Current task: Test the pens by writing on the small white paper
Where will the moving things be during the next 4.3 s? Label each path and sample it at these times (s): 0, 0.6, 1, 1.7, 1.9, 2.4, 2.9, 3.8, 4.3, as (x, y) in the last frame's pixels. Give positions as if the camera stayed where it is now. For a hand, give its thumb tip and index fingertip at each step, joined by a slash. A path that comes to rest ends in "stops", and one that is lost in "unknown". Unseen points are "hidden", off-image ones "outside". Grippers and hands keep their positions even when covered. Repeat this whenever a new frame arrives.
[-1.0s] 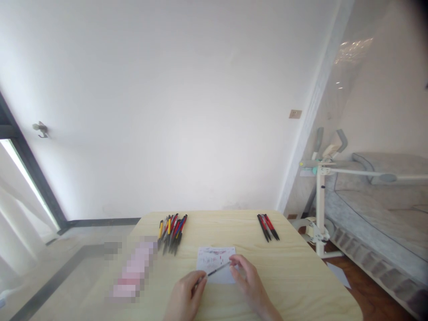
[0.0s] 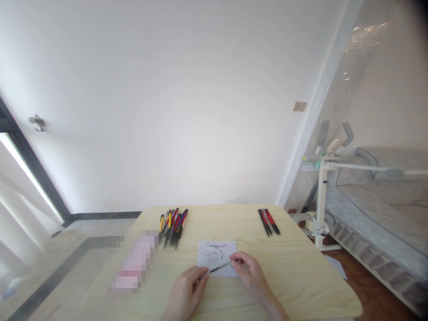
right hand: (234, 262)/(230, 260) (234, 261)/(232, 268) (233, 260)/(234, 273) (234, 263)/(230, 261) (234, 263)/(230, 262) (234, 263)/(229, 263) (233, 262)/(233, 274) (233, 264)/(229, 262) (233, 264)/(229, 264)

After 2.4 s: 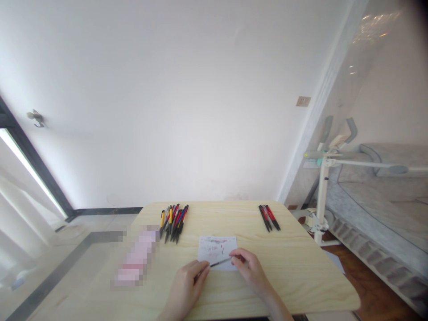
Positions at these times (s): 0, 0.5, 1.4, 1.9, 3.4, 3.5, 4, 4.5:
right hand: (234, 258)/(230, 258) (234, 257)/(234, 268) (234, 259)/(229, 257) (233, 259)/(229, 259) (232, 260)/(228, 256) (232, 259)/(228, 257) (232, 258)/(231, 266) (233, 256)/(230, 259)

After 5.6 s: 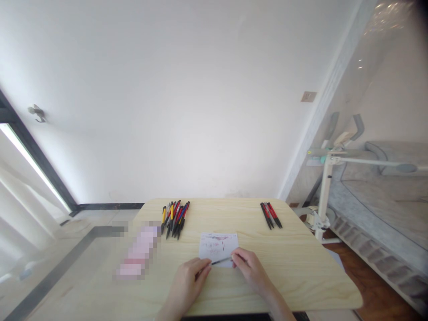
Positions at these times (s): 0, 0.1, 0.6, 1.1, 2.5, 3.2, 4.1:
left hand: (210, 266)/(215, 266) (210, 266)/(215, 266) (210, 267)/(217, 265) (210, 268)/(215, 264) (205, 260)/(207, 264) (205, 264)/(208, 263) (204, 262)/(206, 255)
right hand: (233, 255)/(234, 267) (233, 255)/(235, 268) (234, 254)/(241, 268) (233, 255)/(239, 268) (234, 254)/(239, 267) (234, 253)/(242, 266) (239, 249)/(242, 263)

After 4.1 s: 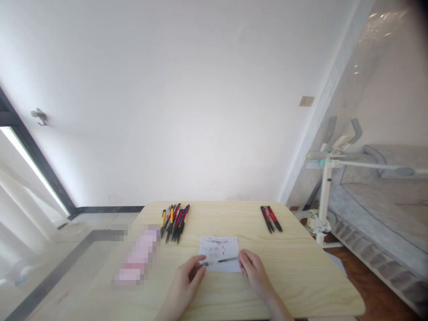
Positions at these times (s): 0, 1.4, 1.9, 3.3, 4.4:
left hand: (204, 267)/(206, 260) (200, 259)/(199, 260) stops

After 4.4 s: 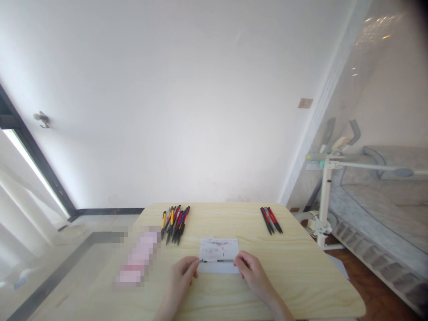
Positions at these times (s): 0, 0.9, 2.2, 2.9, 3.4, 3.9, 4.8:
left hand: (199, 261)/(201, 265) (199, 261)/(200, 266) (202, 264)/(201, 256) (203, 264)/(203, 259) (202, 264)/(202, 259) (202, 264)/(203, 261) (199, 260)/(202, 264)
right hand: (236, 260)/(237, 270) (236, 258)/(237, 269) (237, 256)/(237, 267) (236, 258)/(235, 270) (234, 259)/(236, 269) (235, 259)/(236, 270) (231, 267)/(228, 263)

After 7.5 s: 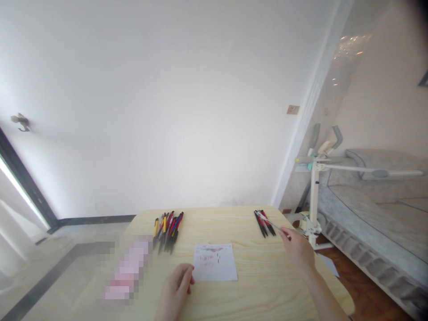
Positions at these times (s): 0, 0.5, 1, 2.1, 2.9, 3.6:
clear pen with black ink: (271, 223) (283, 227) (283, 230) (282, 231) (281, 231) (277, 227)
right hand: (281, 232)/(280, 230) (291, 234)/(290, 234) (289, 236)/(289, 238) (287, 237)/(287, 236) (285, 237)/(285, 236) (280, 233)/(280, 233)

